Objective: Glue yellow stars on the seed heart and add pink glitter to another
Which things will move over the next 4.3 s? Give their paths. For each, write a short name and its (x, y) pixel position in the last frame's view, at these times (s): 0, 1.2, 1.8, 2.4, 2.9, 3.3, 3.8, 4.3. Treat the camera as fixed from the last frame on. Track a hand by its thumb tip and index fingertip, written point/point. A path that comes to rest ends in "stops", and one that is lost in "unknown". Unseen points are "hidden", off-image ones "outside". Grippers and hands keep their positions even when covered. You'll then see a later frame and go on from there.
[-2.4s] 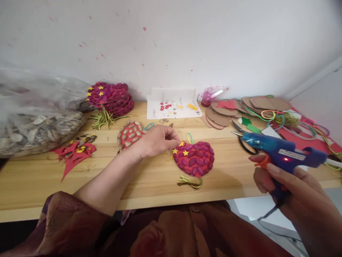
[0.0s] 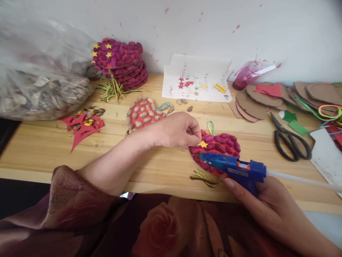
blue hot glue gun: (239, 169) (260, 157) (258, 156) (257, 156) (258, 156) (253, 155) stops
left hand: (196, 143)/(197, 145) (192, 154)/(188, 155) (190, 151)/(187, 153) (188, 151)/(187, 152) (186, 156)/(197, 155) (188, 155)/(195, 152) (191, 155)/(196, 151) (191, 154)/(194, 154)
right hand: (225, 184)/(234, 190) (247, 162)/(244, 185) (244, 165)/(239, 184) (243, 165)/(241, 185) (244, 165)/(241, 184) (239, 164)/(239, 186) stops

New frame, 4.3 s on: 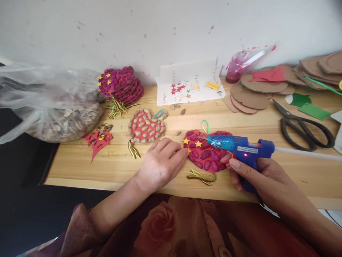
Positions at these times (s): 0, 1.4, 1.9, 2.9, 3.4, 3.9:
blue hot glue gun: (243, 149) (244, 150) (265, 156) (270, 147) stops
left hand: (185, 155)/(187, 154) (180, 158)/(189, 155) (175, 132)/(174, 135) (185, 94)/(194, 94) stops
right hand: (227, 160)/(236, 183) (229, 161)/(235, 179) (247, 160)/(241, 168) (256, 152)/(242, 169) (252, 152)/(239, 167) (252, 152)/(239, 167)

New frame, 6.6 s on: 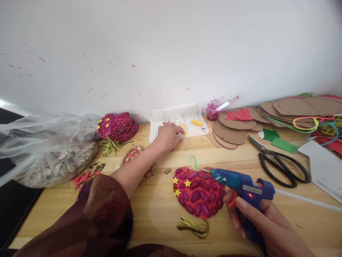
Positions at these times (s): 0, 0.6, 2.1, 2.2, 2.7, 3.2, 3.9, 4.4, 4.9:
blue hot glue gun: (247, 188) (247, 189) (227, 192) (228, 194) (224, 196) (244, 206) (247, 223) (244, 226) (243, 225)
small yellow star: hidden hidden (198, 216) (199, 219) (197, 219) (178, 199) hidden hidden hidden
left hand: (180, 137)/(183, 135) (182, 136)/(182, 140) (198, 220)/(197, 221) (195, 222)/(195, 222) (196, 225)/(192, 221) (176, 202)/(174, 201) (181, 226)/(185, 229) (180, 227)/(185, 232) (180, 228)/(186, 232)
right hand: (234, 198)/(227, 215) (231, 197)/(232, 222) (199, 215)/(204, 207) (199, 216)/(208, 216) (197, 219)/(200, 209) (229, 218)/(241, 240) (232, 237)/(238, 234) (229, 238)/(231, 230) (227, 236)/(233, 234)

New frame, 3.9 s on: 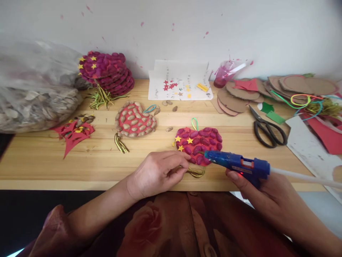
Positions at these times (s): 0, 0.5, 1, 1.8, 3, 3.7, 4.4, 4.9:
blue hot glue gun: (240, 166) (238, 168) (238, 167) (242, 165) (234, 151) (242, 137) stops
small yellow star: hidden hidden hidden hidden (208, 173) (195, 154) stops
left hand: (184, 169)/(188, 170) (183, 169)/(187, 173) (183, 170)/(188, 173) (184, 168)/(187, 172) (205, 175)/(200, 174) (191, 156)/(187, 157) (192, 154)/(190, 157) (190, 154)/(191, 157)
right hand: (228, 174)/(228, 175) (225, 175)/(223, 173) (224, 174)/(225, 175) (229, 173)/(230, 181) (209, 167)/(215, 171) (224, 144)/(220, 144) (221, 145)/(217, 144) (220, 147)/(217, 145)

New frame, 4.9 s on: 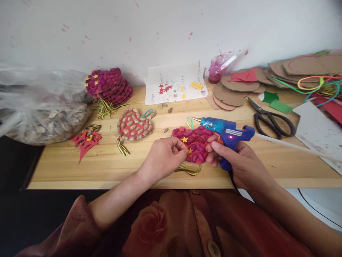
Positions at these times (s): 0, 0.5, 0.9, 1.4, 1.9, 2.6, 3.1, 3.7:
left hand: (184, 152)/(185, 155) (183, 151)/(185, 154) (184, 151)/(183, 152) (181, 163)/(189, 155) (184, 163)/(192, 153) (179, 163)/(187, 155) (182, 163)/(190, 153) (167, 150)/(171, 137)

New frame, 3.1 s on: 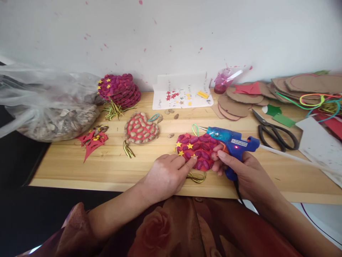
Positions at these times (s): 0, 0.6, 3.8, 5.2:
blue hot glue gun: (235, 143) (235, 143) hidden (259, 152)
purple seed heart: (198, 151) (199, 151) (118, 79) (109, 80)
left hand: (187, 169)/(195, 160) (173, 156)/(178, 143) (129, 87)/(89, 65) (131, 129)/(123, 119)

